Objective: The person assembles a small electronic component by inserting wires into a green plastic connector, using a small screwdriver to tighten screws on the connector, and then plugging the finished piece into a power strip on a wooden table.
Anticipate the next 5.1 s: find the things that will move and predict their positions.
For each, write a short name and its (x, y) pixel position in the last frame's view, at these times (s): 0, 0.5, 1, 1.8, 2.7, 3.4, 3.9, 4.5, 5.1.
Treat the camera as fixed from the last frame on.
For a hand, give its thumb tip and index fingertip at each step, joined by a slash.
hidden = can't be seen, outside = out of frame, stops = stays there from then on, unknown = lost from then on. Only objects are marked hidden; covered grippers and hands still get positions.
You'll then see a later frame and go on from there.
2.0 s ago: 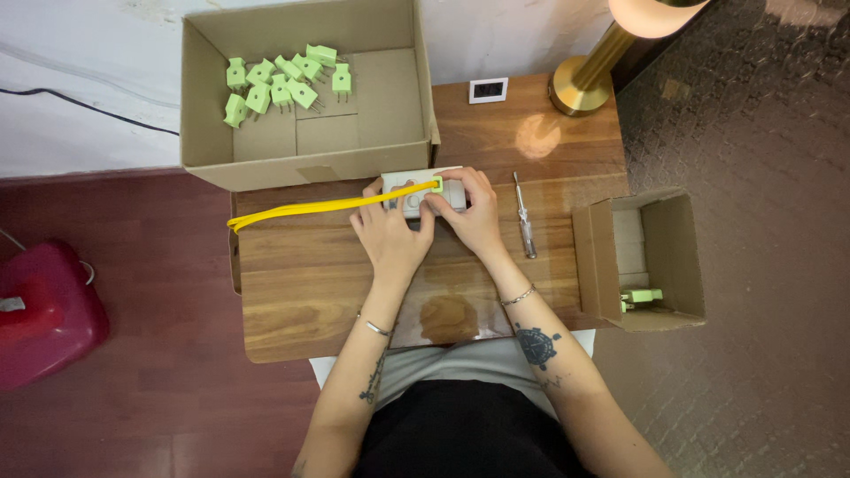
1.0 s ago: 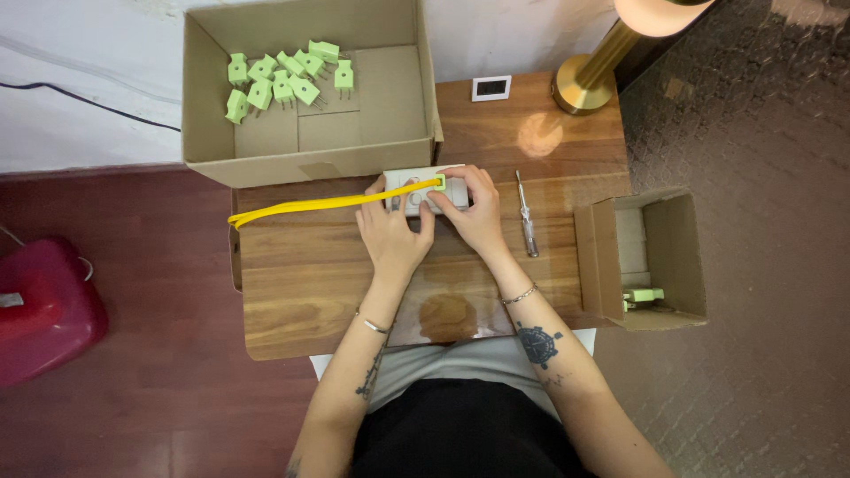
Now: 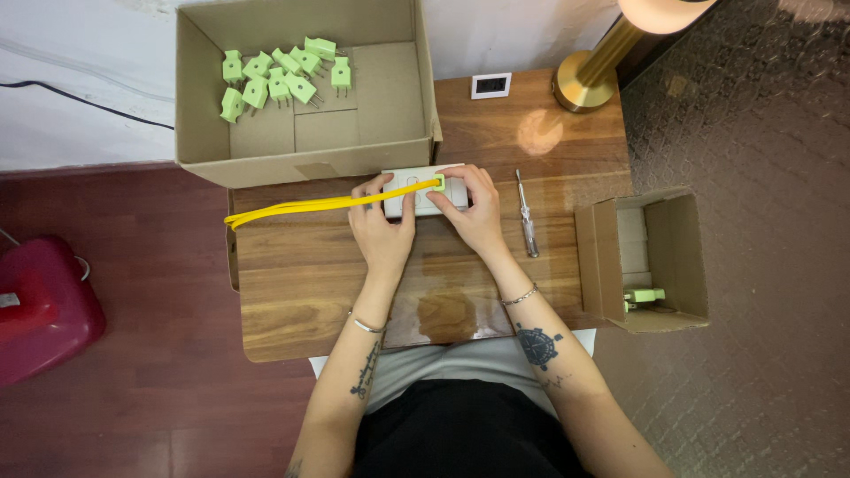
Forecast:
left hand: (412, 193)/(391, 178) (407, 197)/(389, 178) (406, 197)/(389, 178) (431, 212)/(410, 177) stops

